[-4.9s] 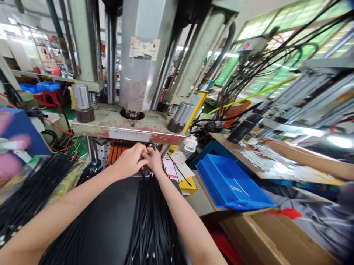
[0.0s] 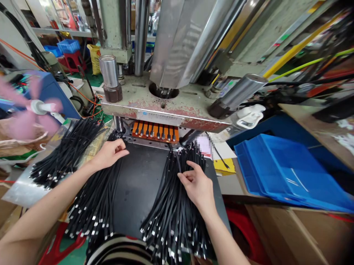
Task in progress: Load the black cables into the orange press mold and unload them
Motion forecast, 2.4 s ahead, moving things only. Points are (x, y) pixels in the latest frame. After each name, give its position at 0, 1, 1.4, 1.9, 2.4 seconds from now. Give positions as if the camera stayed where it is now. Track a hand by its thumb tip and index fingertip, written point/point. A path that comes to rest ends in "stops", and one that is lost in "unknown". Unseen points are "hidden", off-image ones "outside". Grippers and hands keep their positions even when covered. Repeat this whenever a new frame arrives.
pair of black cables: hidden (129, 156) (118, 166) stops
left hand: (128, 152)/(123, 153) (124, 132)/(118, 138) (103, 140)/(99, 145) (103, 140)/(99, 133) (105, 142)/(105, 138)
right hand: (181, 173)/(185, 163) (137, 184)/(140, 192) (134, 171)/(134, 169) (170, 143)/(169, 138) (214, 160)/(212, 158)

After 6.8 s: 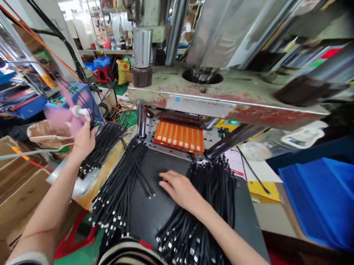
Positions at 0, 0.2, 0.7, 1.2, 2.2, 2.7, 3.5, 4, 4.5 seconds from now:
pair of black cables: (137, 168) (133, 160) (141, 132) (179, 122) (166, 123) (162, 132) (170, 127) stops
bunch of black cables: (88, 125) (95, 144) hidden hidden hidden hidden hidden hidden hidden
pair of black cables: hidden hidden hidden hidden hidden hidden hidden (217, 140) (190, 122)
left hand: (99, 130)/(96, 126) (106, 143)/(96, 135) (138, 143)/(138, 141) (155, 135)/(159, 133) (161, 149)/(169, 135) (174, 114)/(176, 114) (155, 137)/(152, 138) (211, 132)/(202, 140) (191, 125)/(192, 118)
right hand: (165, 182)/(161, 179) (139, 176)/(141, 173) (157, 133)/(157, 134) (165, 118)/(166, 120) (166, 123)/(164, 123) (168, 127)/(171, 129) (202, 163)/(201, 165) (187, 148)/(182, 152) (176, 125)/(175, 130)

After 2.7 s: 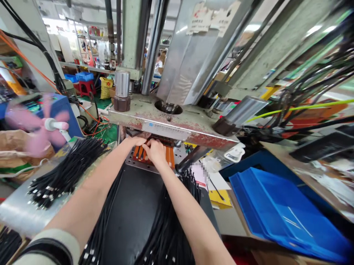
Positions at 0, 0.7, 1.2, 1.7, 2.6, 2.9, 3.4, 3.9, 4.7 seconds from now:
pair of black cables: hidden hidden (171, 171) (159, 147) (150, 153) (155, 149) stops
pair of black cables: hidden hidden hidden hidden hidden hidden hidden (152, 182) (186, 167)
left hand: (150, 135)/(151, 135) (133, 156)/(131, 157) (175, 156)/(169, 162) (161, 149)/(162, 142) (158, 138)/(158, 136) (149, 157)/(150, 151) (123, 176)/(124, 176) (143, 190)/(150, 184) (169, 165)/(173, 167)
right hand: (145, 146)/(148, 148) (173, 180)/(172, 181) (159, 168)/(155, 172) (151, 144)/(151, 149) (152, 148)/(154, 149) (181, 174)/(180, 175) (185, 188)/(186, 192) (190, 191)/(188, 188) (168, 169)/(167, 174)

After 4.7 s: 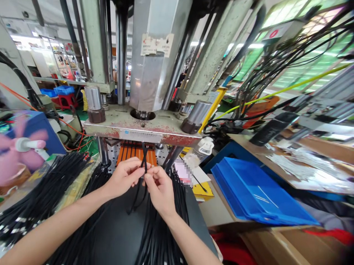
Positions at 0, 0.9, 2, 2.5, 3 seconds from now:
pair of black cables: (145, 168) (146, 157) (145, 163) (143, 156) (143, 156)
left hand: (146, 169)/(151, 170) (139, 176)/(147, 167) (146, 144)/(146, 142) (112, 189)/(111, 192) (142, 169)/(144, 174)
right hand: (146, 173)/(147, 178) (143, 151)/(142, 154) (149, 156)/(150, 155) (168, 190)/(171, 198) (146, 186)/(148, 189)

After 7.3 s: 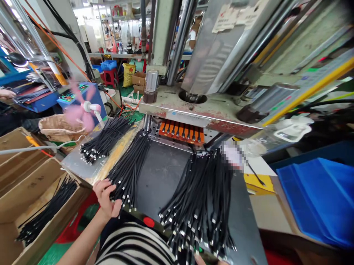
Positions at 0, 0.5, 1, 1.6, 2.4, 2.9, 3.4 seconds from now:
pair of black cables: hidden hidden hidden hidden hidden (193, 131) (174, 153)
large bundle of black cables: (127, 169) (134, 159) (134, 154) (126, 168) stops
left hand: (118, 196)/(115, 186) (143, 200)/(145, 189) (138, 191)/(144, 179) (151, 147)/(148, 139) (154, 131)/(156, 129) (193, 131)/(191, 134) (185, 129)/(178, 136)

